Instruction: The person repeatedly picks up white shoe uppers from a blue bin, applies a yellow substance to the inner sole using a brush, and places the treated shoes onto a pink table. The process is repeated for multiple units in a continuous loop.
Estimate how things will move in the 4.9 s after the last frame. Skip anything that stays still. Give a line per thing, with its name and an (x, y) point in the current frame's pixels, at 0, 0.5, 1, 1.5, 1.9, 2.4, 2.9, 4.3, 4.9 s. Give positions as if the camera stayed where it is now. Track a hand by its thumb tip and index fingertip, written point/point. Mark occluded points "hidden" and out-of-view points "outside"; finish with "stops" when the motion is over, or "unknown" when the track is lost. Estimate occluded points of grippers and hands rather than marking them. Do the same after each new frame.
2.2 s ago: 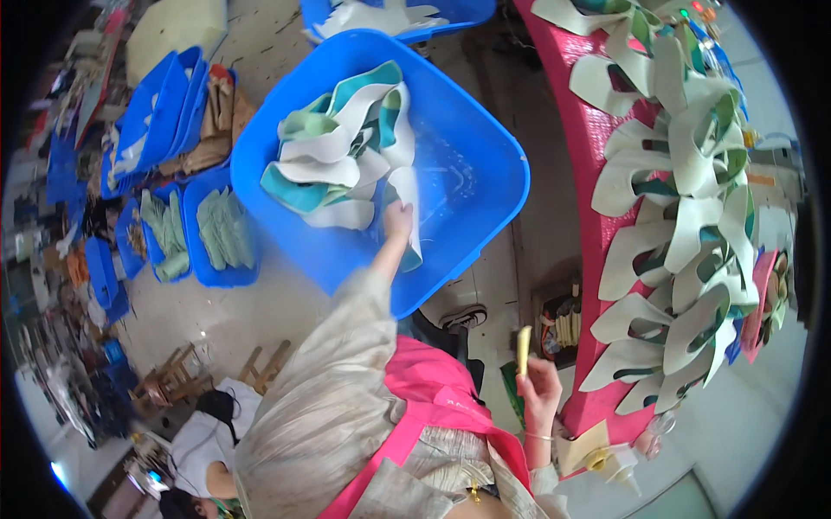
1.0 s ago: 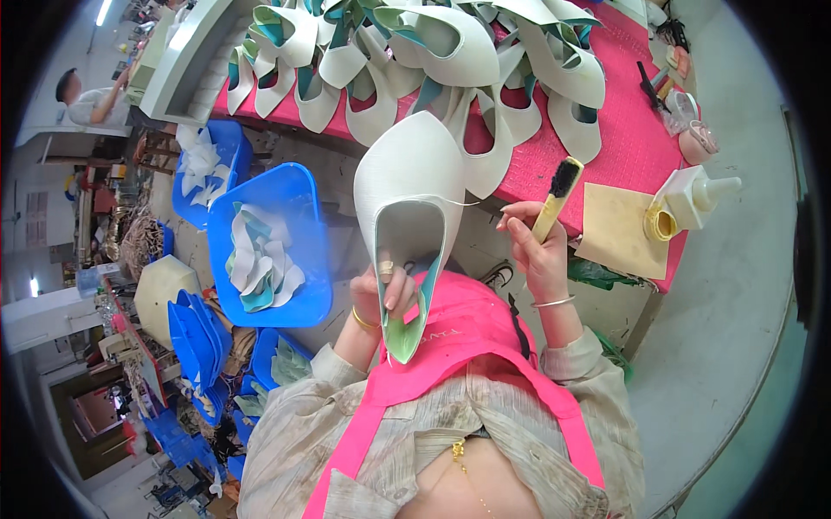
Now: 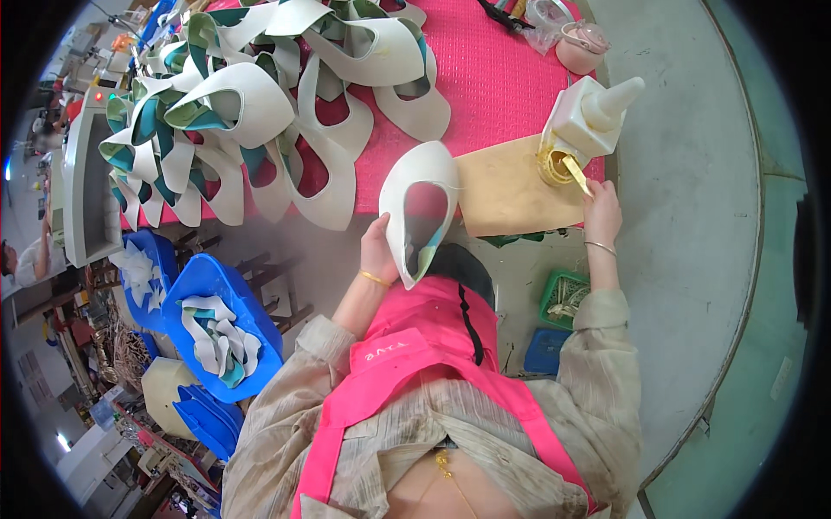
wooden brush with black bristles: (576, 174) (432, 184) (428, 166) (398, 259) (473, 277) (498, 247) (433, 222) (413, 193) (417, 226)
white shoe upper with teal lining: (419, 208) (408, 213) (414, 216) (405, 209) (403, 232) (398, 222) (385, 228) (397, 234) (392, 212)
left hand: (387, 212)/(404, 210) (376, 221)/(392, 218) (376, 223)/(395, 216) (353, 199)/(380, 202) (396, 236)/(412, 216) (376, 220)/(377, 180) (342, 190)/(376, 172) (360, 230)/(382, 220) (369, 228)/(386, 217)
right hand: (588, 197)/(590, 185) (449, 197)/(448, 184) (442, 183)/(440, 173) (433, 264)/(416, 255) (502, 287)/(494, 273) (528, 259)/(521, 247) (476, 234)/(461, 224) (443, 206)/(431, 192) (440, 249)/(431, 227)

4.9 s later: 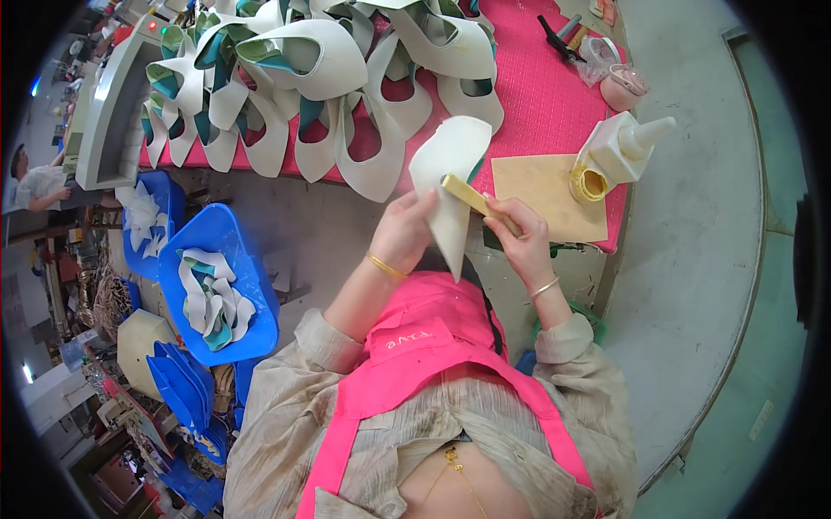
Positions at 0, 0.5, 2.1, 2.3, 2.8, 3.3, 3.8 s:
wooden brush with black bristles: (474, 200) (467, 228) (296, 177) (287, 202) (247, 262) (182, 230) (206, 246)
white shoe upper with teal lining: (449, 184) (433, 185) (187, 78) stops
white shoe upper with teal lining: hidden hidden hidden hidden (190, 306) (182, 296) (155, 338)
white shoe upper with teal lining: hidden hidden hidden hidden hidden (215, 249) (246, 274)
left hand: (431, 190)/(445, 186) (390, 164)/(416, 161) (188, 151)/(195, 137) (208, 258)/(212, 255) (192, 296)/(191, 303) (183, 293)/(181, 295) (141, 359)/(141, 355)
right hand: (490, 225)/(488, 203) (492, 238)/(482, 222) (305, 185)/(302, 172) (298, 206)/(290, 195) (253, 263)/(245, 255) (185, 257)/(184, 249) (208, 259)/(210, 260)

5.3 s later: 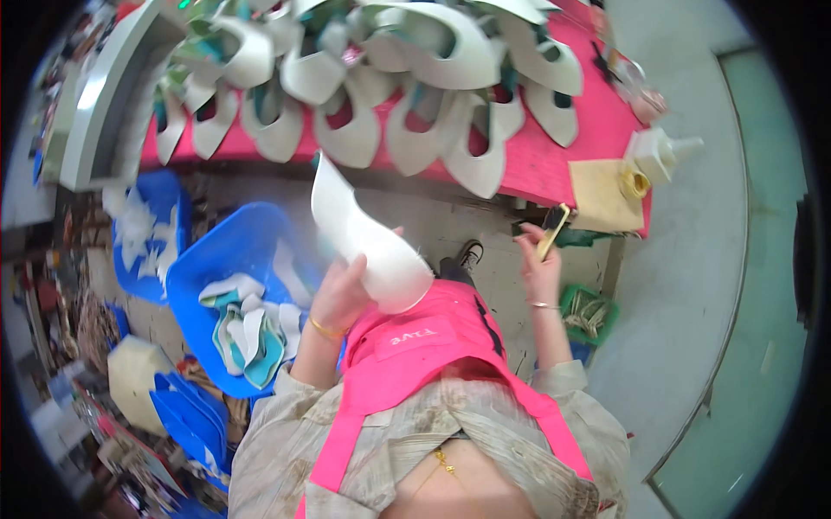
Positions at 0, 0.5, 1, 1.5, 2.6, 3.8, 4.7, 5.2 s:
wooden brush with black bristles: (552, 234) (635, 193) (628, 208) (556, 163) (646, 205) (636, 170) (619, 158) (600, 220)
white shoe upper with teal lining: (367, 240) (530, 239) (532, 193) (531, 197) (536, 178) (565, 182) (578, 175) (541, 186)
left hand: (363, 253)/(379, 226) (552, 239)/(544, 233) (514, 190)/(524, 191) (502, 196)/(513, 198) (578, 162)/(581, 166) (605, 161)/(601, 152) (585, 182)/(579, 177) (557, 175)/(558, 172)
right hand: (522, 240)/(525, 229) (638, 206)/(641, 200) (637, 223)/(636, 217) (562, 178)/(561, 173) (653, 220)/(654, 215) (644, 192)/(645, 181) (624, 167)/(618, 155) (617, 223)/(612, 215)

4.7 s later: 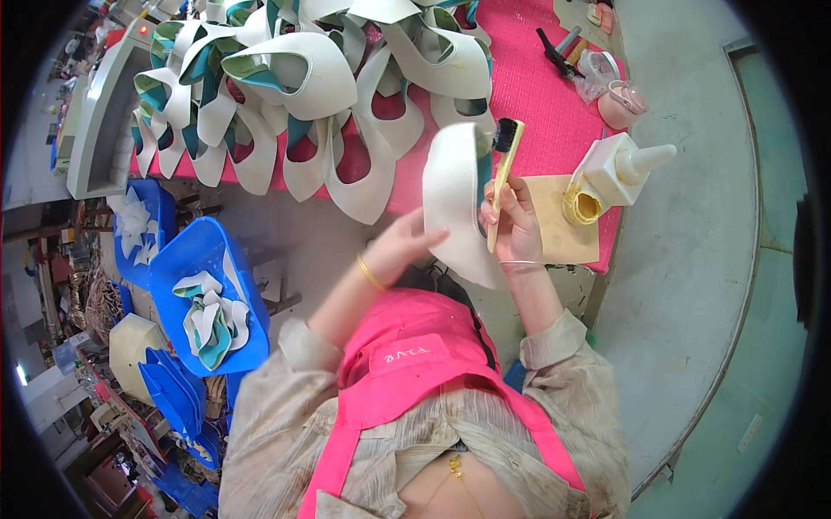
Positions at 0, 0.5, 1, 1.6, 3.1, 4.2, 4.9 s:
wooden brush with black bristles: (503, 179) (468, 261) (448, 223) (445, 231) (275, 299) (591, 215) (465, 207)
white shoe upper with teal lining: (458, 201) (415, 218) (428, 226) (379, 213) (356, 7) stops
white shoe upper with teal lining: (234, 270) (234, 270) (234, 270) (234, 270) (234, 270) (388, 251) (440, 223)
left hand: (439, 213)/(451, 205) (402, 207)/(416, 201) (409, 211)/(423, 206) (355, 191)/(378, 186) (247, 276)/(237, 281) (354, 244)/(373, 249) (403, 220)/(423, 219)
right hand: (508, 191)/(504, 174) (498, 267)/(486, 257) (468, 246)/(466, 229) (468, 249)/(465, 235) (284, 307)/(276, 297) (596, 231)/(599, 223) (483, 222)/(485, 213)

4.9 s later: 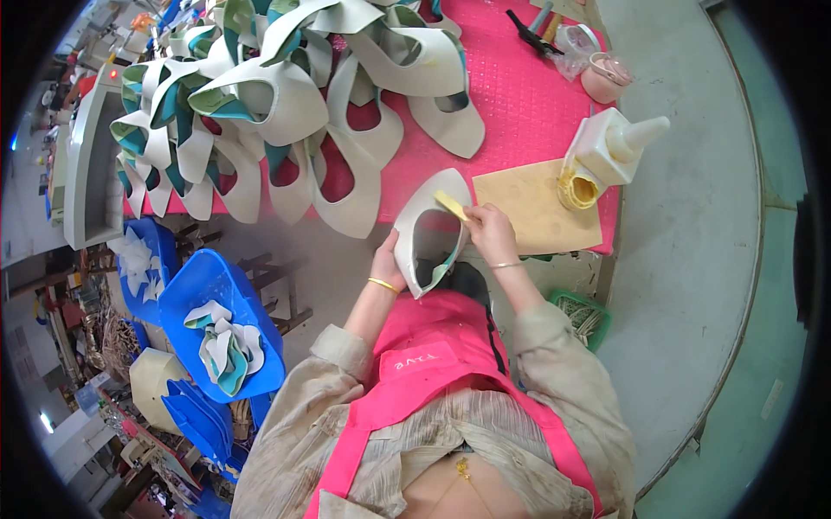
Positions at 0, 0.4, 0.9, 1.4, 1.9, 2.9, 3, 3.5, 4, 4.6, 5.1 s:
wooden brush with black bristles: (454, 208) (432, 215) (451, 246) (592, 219) (581, 227) (498, 161) (482, 168) (480, 212) (487, 182) (448, 216) (474, 262)
white shoe upper with teal lining: (431, 228) (428, 231) (427, 223) (423, 198) (450, 207) (444, 196) (447, 196) (426, 193) (437, 186) (423, 237) (410, 233)
left hand: (394, 230)/(415, 226) (390, 228)/(411, 226) (392, 203)/(416, 212) (398, 187)/(427, 183) (448, 222)/(439, 179) (458, 209)/(448, 165) (464, 217)/(451, 165) (392, 143)/(425, 140) (400, 122)/(428, 127) (400, 232)/(417, 219) (373, 219)/(395, 205)
right hand: (475, 220)/(476, 211) (451, 224)/(447, 216) (480, 257)/(471, 246) (601, 246)/(604, 236) (593, 244)/(594, 232) (522, 184)/(526, 164) (513, 181)/(512, 162) (502, 216)/(503, 209) (491, 200)/(486, 186) (469, 226)/(468, 213) (489, 271)/(487, 258)

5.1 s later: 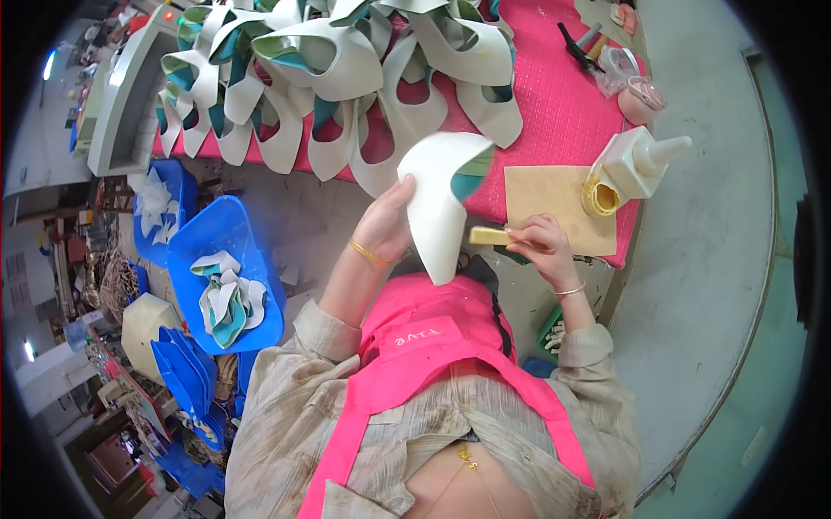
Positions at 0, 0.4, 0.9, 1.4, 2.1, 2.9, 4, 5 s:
wooden brush with black bristles: (496, 237) (503, 212) (422, 163) (310, 153) (256, 209) (196, 194) (607, 215) (483, 196)
white shoe upper with teal lining: (441, 197) (347, 125) (185, 3) (203, 47) (203, 47) (203, 47) hidden hidden
white shoe upper with teal lining: hidden hidden hidden hidden (229, 303) (182, 227) (459, 206) (460, 213)
left hand: (411, 175)/(433, 169) (302, 111)/(332, 92) (159, 20)/(171, 10) (194, 80)/(208, 74) (236, 297)/(234, 302) (178, 279)/(193, 268) (446, 200)/(463, 204) (426, 208)/(442, 215)
right hand: (509, 248)/(508, 235) (508, 230)/(511, 220) (423, 186)/(425, 175) (314, 169)/(316, 160) (259, 212)/(257, 205) (190, 225)/(195, 222) (613, 235)/(616, 222) (498, 214)/(500, 201)

